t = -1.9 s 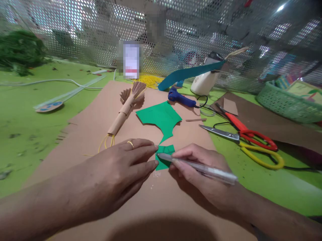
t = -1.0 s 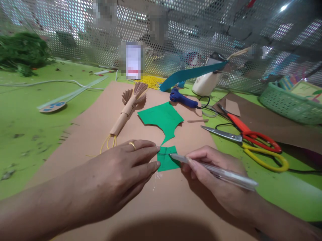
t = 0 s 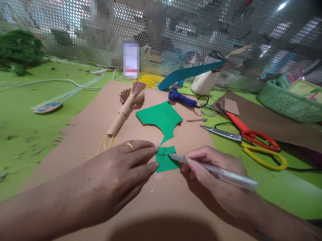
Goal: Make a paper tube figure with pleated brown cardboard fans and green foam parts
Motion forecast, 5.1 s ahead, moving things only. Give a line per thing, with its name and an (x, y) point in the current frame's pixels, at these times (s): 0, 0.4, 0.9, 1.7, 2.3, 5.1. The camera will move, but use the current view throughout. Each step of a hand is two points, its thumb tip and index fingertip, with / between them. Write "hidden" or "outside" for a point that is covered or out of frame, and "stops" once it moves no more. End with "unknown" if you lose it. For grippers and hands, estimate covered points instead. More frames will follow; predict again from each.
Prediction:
silver pen: (212, 171) (216, 168) (222, 163) (221, 168) (226, 165) (234, 151)
left hand: (149, 174)/(164, 170) (148, 174)/(165, 168) (148, 173)/(165, 168) (141, 174)/(163, 167) (149, 176)/(163, 170) (149, 171)/(166, 171)
right hand: (187, 163)/(184, 167) (192, 161)/(188, 164) (200, 155)/(197, 162) (197, 159)/(195, 165) (203, 158)/(200, 163) (217, 141)/(207, 140)

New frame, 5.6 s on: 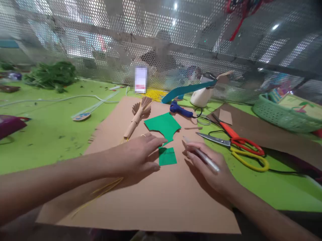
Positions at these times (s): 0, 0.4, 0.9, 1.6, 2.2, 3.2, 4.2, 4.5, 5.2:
silver pen: (201, 155) (204, 157) (197, 147) (184, 137) (179, 129) stops
small green foam square: (167, 156) (167, 158) (166, 157) (169, 158) (170, 153) (168, 149) (171, 147) (171, 147) (172, 157)
left hand: (157, 165)/(168, 146) (160, 165)/(169, 142) (159, 164)/(168, 145) (158, 162)/(173, 146) (163, 153)/(169, 134) (167, 146)/(167, 151) (169, 147)/(163, 151) (169, 148)/(163, 152) (165, 153)/(165, 158)
right hand: (191, 155)/(186, 149) (191, 155)/(186, 150) (187, 147)/(181, 145) (187, 137)/(181, 131) (177, 145)/(174, 144) (178, 141)/(176, 149) (179, 140)/(181, 153) (179, 140)/(180, 152) (182, 160)/(173, 153)

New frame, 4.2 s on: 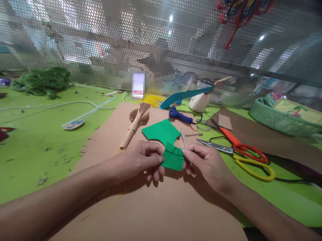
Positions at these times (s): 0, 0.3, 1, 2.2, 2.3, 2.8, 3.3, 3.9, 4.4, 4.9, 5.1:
small green foam square: (173, 157) (173, 158) (175, 170) (173, 160) (172, 160) (173, 169) (169, 168) (170, 159) (167, 157) (168, 156) (169, 156)
left hand: (172, 158)/(165, 163) (171, 159)/(165, 163) (168, 166)/(168, 171) (168, 157)/(167, 164) (168, 156)/(167, 163) (172, 164)/(169, 169) (181, 183)/(174, 174) (174, 167)/(174, 169) (172, 168)/(174, 165) (175, 167)/(176, 163) (173, 162)/(175, 164)
right hand: (182, 150)/(184, 164) (182, 150)/(184, 163) (186, 173)/(176, 166) (185, 162)/(177, 146) (185, 164)/(177, 149) (179, 179)/(174, 171) (173, 176)/(171, 176) (175, 162)/(178, 156) (173, 159)/(176, 157) (175, 158)/(178, 165) (175, 157)/(178, 165)

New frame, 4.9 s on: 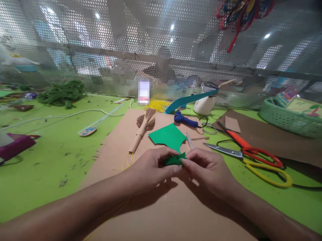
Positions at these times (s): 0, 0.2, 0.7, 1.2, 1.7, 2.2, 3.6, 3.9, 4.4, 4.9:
left hand: (182, 170)/(183, 166) (181, 166)/(183, 167) (178, 164)/(180, 170) (181, 163)/(179, 166) (179, 161)/(178, 163) (180, 165)/(178, 164) (180, 167)/(181, 177) (181, 166)/(180, 171) (181, 163)/(177, 167) (178, 168)/(176, 171)
right hand: (182, 161)/(185, 168) (182, 160)/(185, 168) (181, 161)/(185, 170) (181, 161)/(185, 170) (179, 158)/(184, 161) (179, 160)/(186, 171) (178, 161)/(184, 171) (180, 159)/(186, 169) (181, 159)/(187, 172) (191, 168)/(181, 162)

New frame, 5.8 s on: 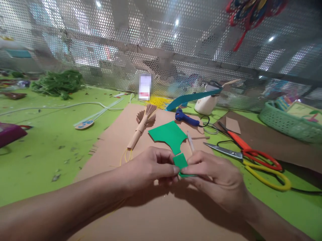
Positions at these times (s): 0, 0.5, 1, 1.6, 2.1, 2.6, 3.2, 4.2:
left hand: (183, 174)/(178, 178) (182, 173)/(178, 179) (181, 173)/(175, 178) (184, 175)/(182, 184) (188, 171)/(184, 183) (189, 172)/(182, 183) (189, 172)/(188, 183) (186, 167)/(178, 176)
right hand: (187, 180)/(182, 177) (183, 167)/(186, 174) (185, 169)/(185, 178) (183, 163)/(187, 172) (183, 162)/(187, 170) (182, 162)/(188, 169) (182, 163)/(179, 160) (184, 157)/(183, 150)

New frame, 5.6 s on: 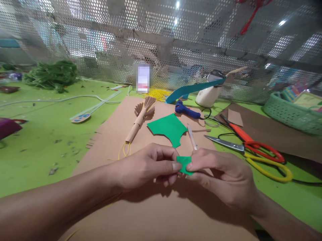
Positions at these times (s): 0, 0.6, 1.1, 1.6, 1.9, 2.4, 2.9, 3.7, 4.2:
small green foam square: (184, 165) (182, 159) (181, 158) (180, 158) (180, 156) (183, 156) (183, 164) (179, 161) (180, 161)
left hand: (186, 168)/(178, 178) (183, 162)/(181, 176) (187, 166)/(181, 179) (182, 166)/(178, 179) (185, 160)/(183, 173) (187, 161)/(182, 174) (185, 163)/(179, 177) (183, 157)/(173, 171) (183, 159)/(173, 172)
right hand: (189, 177)/(187, 174) (184, 160)/(189, 168) (184, 159)/(192, 166) (182, 158)/(188, 159) (186, 152)/(182, 153) (181, 159)/(182, 166) (186, 174)/(185, 170) (186, 171)/(178, 173) (185, 171)/(181, 174)

